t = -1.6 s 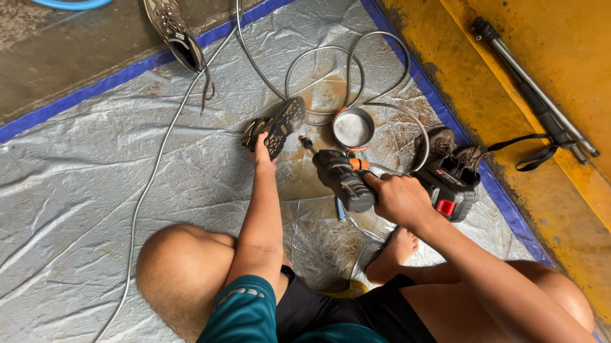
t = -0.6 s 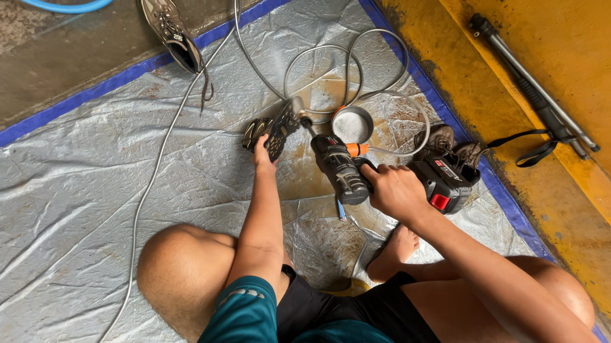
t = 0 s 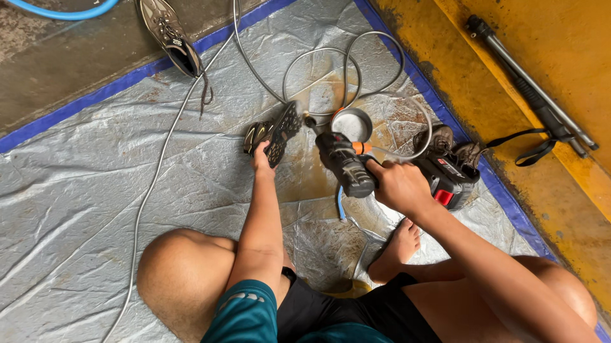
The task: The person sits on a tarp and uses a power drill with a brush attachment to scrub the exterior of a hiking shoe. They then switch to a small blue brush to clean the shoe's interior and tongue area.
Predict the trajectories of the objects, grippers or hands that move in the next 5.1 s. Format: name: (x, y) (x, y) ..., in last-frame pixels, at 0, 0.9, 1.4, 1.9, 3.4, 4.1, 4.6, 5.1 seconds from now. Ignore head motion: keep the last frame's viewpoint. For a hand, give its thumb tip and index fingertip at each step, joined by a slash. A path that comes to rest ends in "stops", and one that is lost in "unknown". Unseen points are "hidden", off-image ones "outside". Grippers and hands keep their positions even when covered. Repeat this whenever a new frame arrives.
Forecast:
small brown hiking shoe: (274, 134) (273, 130) (273, 131) (275, 129) (246, 139) (250, 143) (249, 143) (229, 146)
black cordless drill-style cleaning tool: (368, 170) (380, 170) (366, 200) (381, 175) (392, 162) (391, 178) (357, 194) (362, 181)
left hand: (269, 140)/(265, 151) (264, 135)/(264, 147) (259, 135)/(269, 147) (268, 129)/(277, 141) (253, 142)/(246, 150) (260, 148)/(253, 156) (261, 149)/(250, 156) (243, 154)/(234, 162)
right hand: (380, 190)/(371, 171) (393, 188)/(377, 163) (388, 218)/(365, 194) (388, 193)/(378, 168) (385, 180)/(403, 181) (387, 194)/(400, 181) (364, 203)/(353, 195) (362, 195)/(356, 173)

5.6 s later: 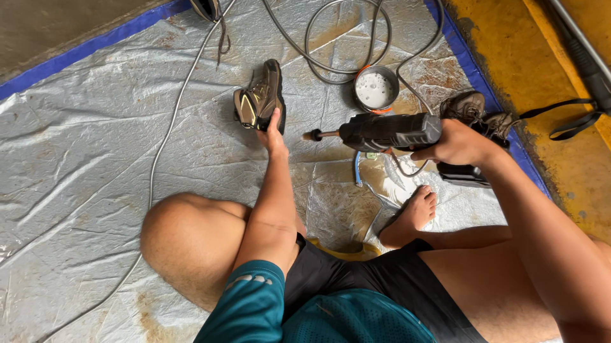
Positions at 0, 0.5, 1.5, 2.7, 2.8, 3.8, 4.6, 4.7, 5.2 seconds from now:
small brown hiking shoe: (262, 98) (270, 98) (284, 91) (320, 88) (322, 90) (338, 95) (339, 95) (344, 94) (343, 92)
black cordless drill-style cleaning tool: (409, 136) (435, 146) (426, 122) (443, 174) (441, 168) (426, 144) (435, 151) (450, 141) (472, 114)
left hand: (279, 103)/(264, 109) (284, 110)/(268, 109) (309, 101)/(282, 103) (334, 120)/(310, 111) (336, 122)/(312, 112) (349, 126)/(324, 110) (350, 115)/(323, 101) (353, 114)/(325, 98) (347, 104)/(326, 93)
right hand: (402, 156)/(420, 155) (444, 165)/(445, 149) (407, 130)/(416, 136) (423, 177)/(424, 191) (422, 171)/(419, 188) (407, 139)/(416, 145) (417, 144)/(423, 153) (431, 134)/(439, 143) (460, 109)/(458, 119)

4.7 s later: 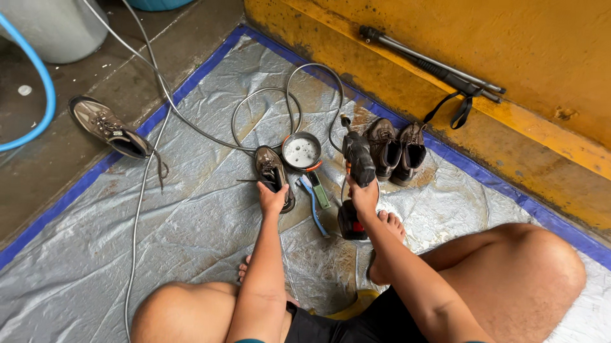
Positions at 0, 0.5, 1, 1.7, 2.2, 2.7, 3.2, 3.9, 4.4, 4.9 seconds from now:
small brown hiking shoe: (272, 172) (271, 171) (270, 177) (267, 172) (280, 191) (278, 202) stops
black cordless drill-style cleaning tool: (358, 176) (373, 144) (368, 154) (366, 161) stops
left hand: (286, 185)/(259, 182) (278, 179)/(259, 177) (276, 187)/(256, 183) (265, 181)/(256, 182) (268, 185)/(261, 181) (280, 197)/(276, 192) (276, 201)/(272, 195) (272, 197)/(266, 196) (267, 196)/(265, 195) (262, 192)/(260, 191)
right hand: (347, 176)/(357, 180) (365, 145)/(368, 152) (358, 155)/(361, 162) (275, 183)/(277, 164) (278, 185)/(282, 187) (292, 168)/(287, 166) (288, 166)/(281, 161) (281, 199)/(293, 188) (277, 189)/(278, 182) (271, 194)/(275, 183)

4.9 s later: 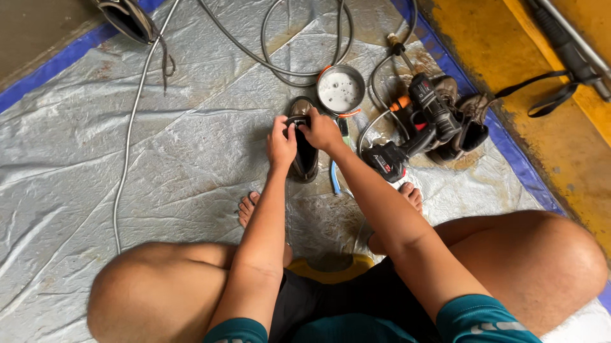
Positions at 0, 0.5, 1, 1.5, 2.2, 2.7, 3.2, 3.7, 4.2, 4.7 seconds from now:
small brown hiking shoe: (304, 141) (303, 172) (312, 121) (310, 145) (306, 137) (306, 134) (308, 135) (306, 133) (305, 130) (300, 129)
small blue brush: (334, 173) (334, 173) (334, 173) (341, 163) (355, 112) (356, 110) (359, 106) (359, 101) (362, 99) (355, 106)
left hand: (292, 125)/(289, 122) (297, 139)/(296, 133) (317, 147)/(314, 142) (300, 140)/(298, 129) (301, 132)/(296, 117) (310, 144)/(294, 114) (316, 118)/(308, 110) (337, 139)/(331, 142) (307, 123)/(306, 111) (292, 121)/(290, 121)

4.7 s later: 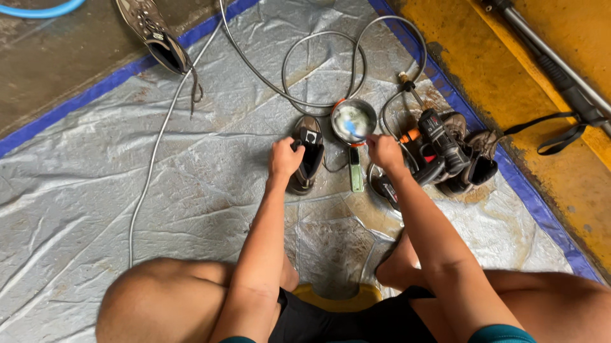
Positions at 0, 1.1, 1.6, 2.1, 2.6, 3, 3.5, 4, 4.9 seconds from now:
small brown hiking shoe: (306, 154) (317, 152) (317, 158) (318, 156) (319, 157) (319, 156) (316, 154) (315, 155) (304, 153)
small blue brush: (360, 134) (326, 165) (329, 170) (329, 168) (329, 165) (331, 164) hidden hidden (331, 157)
left hand: (299, 146)/(298, 146) (319, 162)/(309, 151) (322, 163)/(311, 147) (321, 163)/(310, 146) (322, 164)/(312, 147) (322, 162)/(311, 145) (321, 161)/(310, 144) (323, 164)/(309, 152) (317, 150)/(305, 145)
right hand: (370, 141)/(367, 142) (331, 172)/(331, 165) (335, 174)/(336, 170) (337, 175)/(339, 171) (337, 172)/(338, 166) (337, 171)/(337, 165) (334, 165)/(336, 164) (327, 158)/(330, 157) (327, 167)/(325, 158)

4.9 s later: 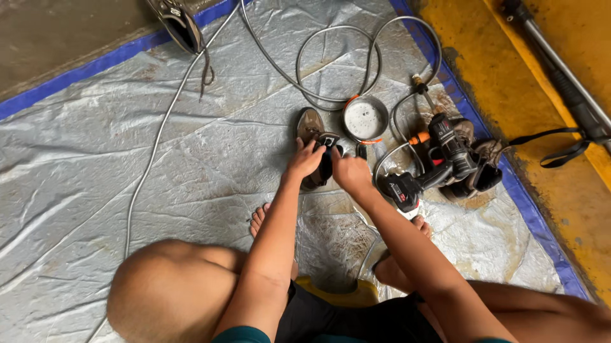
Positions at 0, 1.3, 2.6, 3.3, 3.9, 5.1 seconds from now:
small brown hiking shoe: (313, 145) (322, 150) (320, 149) (330, 145) (328, 142) (322, 145)
small blue brush: (339, 151) (377, 127) (345, 159) (350, 171) (340, 154) (331, 148)
left hand: (327, 143)/(314, 137) (333, 158)/(311, 133) (315, 149)/(316, 129) (342, 185)/(336, 137) (329, 181)/(333, 148) (331, 182)/(328, 140)
right hand: (335, 160)/(333, 152) (385, 134)/(389, 138) (357, 169)/(356, 165) (356, 172)/(357, 174) (347, 165)/(345, 158) (328, 173)/(331, 151)

